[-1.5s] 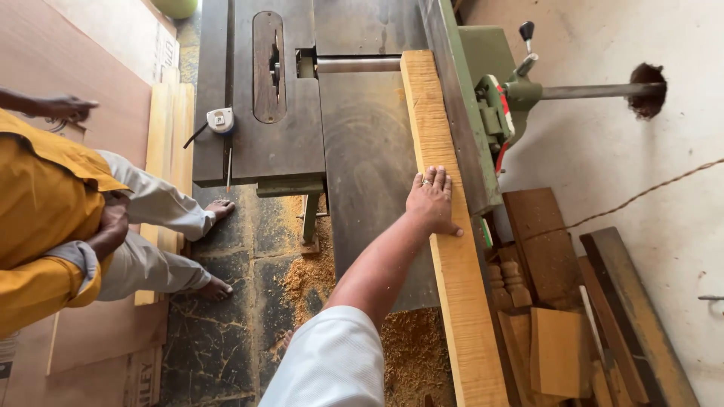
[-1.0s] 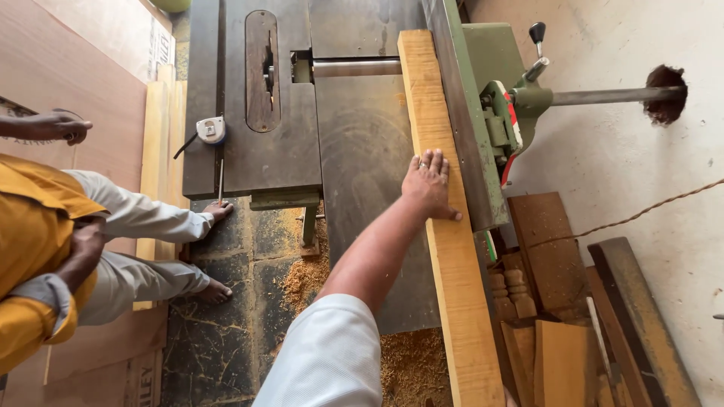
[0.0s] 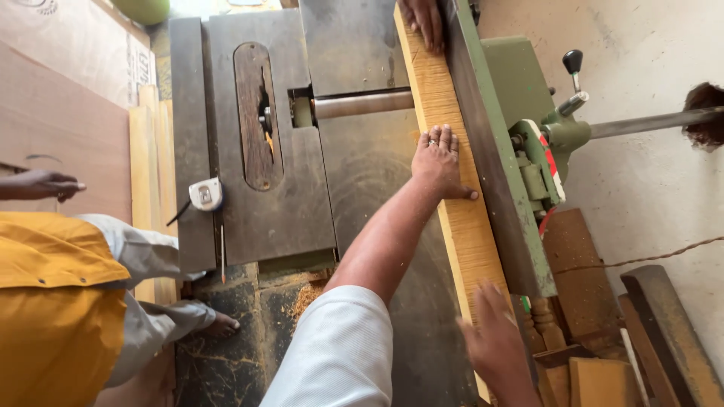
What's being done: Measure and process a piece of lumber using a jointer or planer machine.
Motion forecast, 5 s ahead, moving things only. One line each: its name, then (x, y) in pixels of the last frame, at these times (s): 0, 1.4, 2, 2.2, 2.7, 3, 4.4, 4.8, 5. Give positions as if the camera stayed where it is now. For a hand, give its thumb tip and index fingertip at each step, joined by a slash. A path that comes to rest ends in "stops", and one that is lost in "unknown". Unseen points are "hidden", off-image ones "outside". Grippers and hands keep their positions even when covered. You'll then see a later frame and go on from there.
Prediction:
long yellowish wooden board: (455, 187) (421, 69) (407, 31) (406, 22) (401, 2) outside (269, 182) (266, 179) (266, 177)
white tape measure: (206, 193) (206, 193) (206, 193) (206, 193) (206, 193) (206, 193) (206, 193) (206, 193) (207, 173)
left hand: (475, 200)/(452, 132) (383, 165)/(374, 127) (232, 187)/(199, 158) (232, 186)/(202, 160) (235, 189)/(210, 166) (241, 198)/(216, 175) (243, 329)/(240, 310) (224, 231)/(219, 220) (224, 193)/(207, 163)
right hand: (468, 323)/(486, 293) (429, 143)/(437, 119) (411, 81)/(420, 60) (407, 62)/(416, 42) (397, 26)/(407, 8) (387, 7)/outside (321, 298)/(314, 292) (308, 351)/(316, 322) (306, 347)/(324, 318)

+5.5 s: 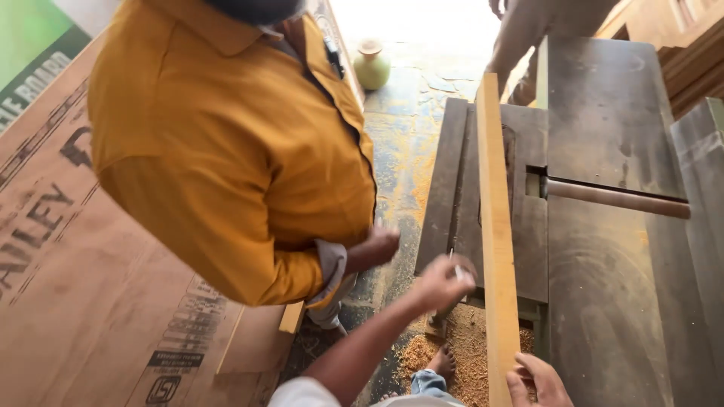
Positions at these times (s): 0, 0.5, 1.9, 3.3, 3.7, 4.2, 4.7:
long yellowish wooden board: (497, 232) (481, 271) (501, 250) outside outside (711, 399) (702, 346)
white tape measure: (462, 275) (386, 322) (419, 233) (429, 237) stops
left hand: (467, 285)/(469, 272) (410, 341)/(411, 333) (454, 252)/(441, 227) outside outside outside/(712, 347) (710, 332)/(698, 296)
right hand: (506, 371)/(520, 353) (505, 355)/(511, 343) outside/(514, 395) unknown

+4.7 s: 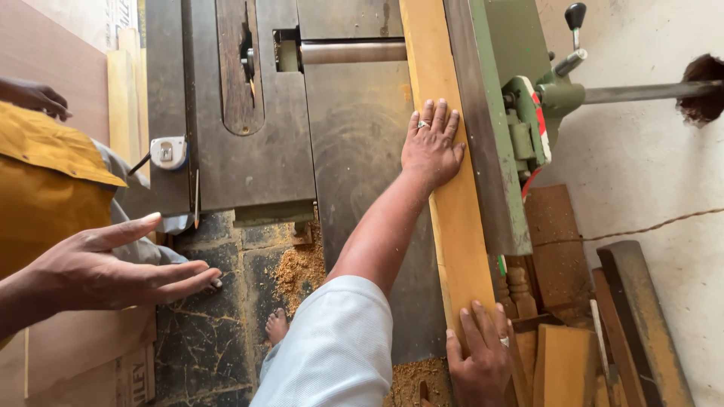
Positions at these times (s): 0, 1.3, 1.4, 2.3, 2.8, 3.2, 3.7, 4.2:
long yellowish wooden board: (446, 164) (412, 54) (412, 49) outside outside outside outside outside
left hand: (462, 144)/(453, 109) (323, 184)/(315, 147) (265, 187)/(263, 157) (205, 150)/(176, 124) (209, 153)/(181, 127) (207, 158)/(182, 139) (221, 181)/(208, 167) (194, 156)/(177, 126)
right hand: (453, 334)/(464, 313) (416, 132)/(426, 105) (413, 122)/(424, 96) (396, 41)/(408, 18) (392, 3)/outside outside outside (240, 85)/(249, 52)

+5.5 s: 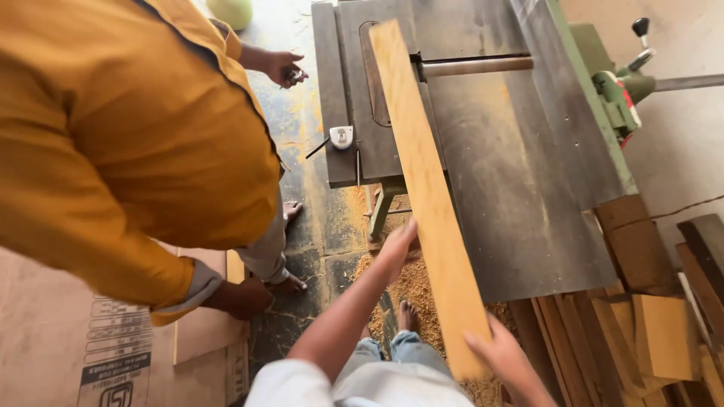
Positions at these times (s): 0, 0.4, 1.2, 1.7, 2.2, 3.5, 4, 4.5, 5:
long yellowish wooden board: (430, 198) (440, 242) outside (591, 315) (574, 242) (553, 167) (547, 142) (538, 108) (524, 80)
left hand: (414, 220)/(424, 230) (427, 218)/(432, 214) outside (630, 373)/(604, 300) (589, 287)/(571, 213) (558, 201)/(543, 138) (553, 174)/(538, 115) (549, 156)/(535, 101) (512, 143)/(503, 108)
right hand: (466, 336)/(470, 315) outside unknown

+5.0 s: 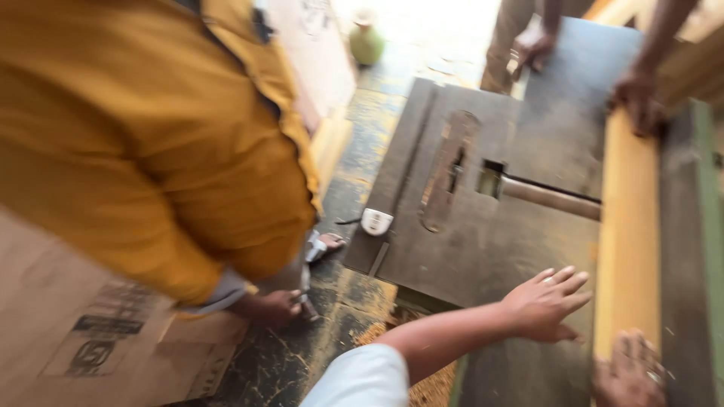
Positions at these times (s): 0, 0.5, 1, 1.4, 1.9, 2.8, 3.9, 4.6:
long yellowish wooden board: (630, 266) (631, 230) (607, 210) (636, 211) (624, 183) (609, 133) (446, 230) (430, 265)
white tape measure: (377, 222) (377, 222) (377, 222) (377, 222) (377, 222) (377, 222) (347, 289) (329, 283)
left hand: (575, 345)/(583, 296) (407, 227)/(377, 195) (394, 242)/(373, 214) (406, 245)/(388, 211) (402, 247)/(388, 214) (395, 260)/(381, 229) (357, 292)/(356, 273) (350, 304)/(354, 299)
right hand: (602, 357)/(623, 336) (612, 306)/(626, 286) (574, 279)/(589, 258) (613, 260)/(634, 244) (606, 217)/(622, 203) (587, 158)/(603, 146) (422, 355)/(445, 329) (436, 343)/(444, 335)

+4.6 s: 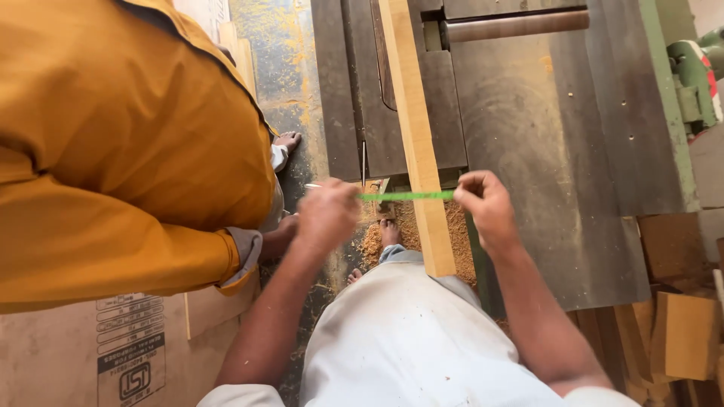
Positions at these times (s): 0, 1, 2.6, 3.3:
long yellowish wooden board: (414, 124) (414, 124) (439, 177) (421, 101)
white tape measure: (328, 192) (293, 184) (296, 63) (350, 108)
left hand: (357, 202)/(358, 195) (326, 183)/(325, 183) (323, 65)/(319, 66) (386, 120)/(369, 108)
right hand: (451, 192)/(455, 182) (435, 129)/(432, 109) (479, 362)/(480, 337) (435, 261)/(481, 218)

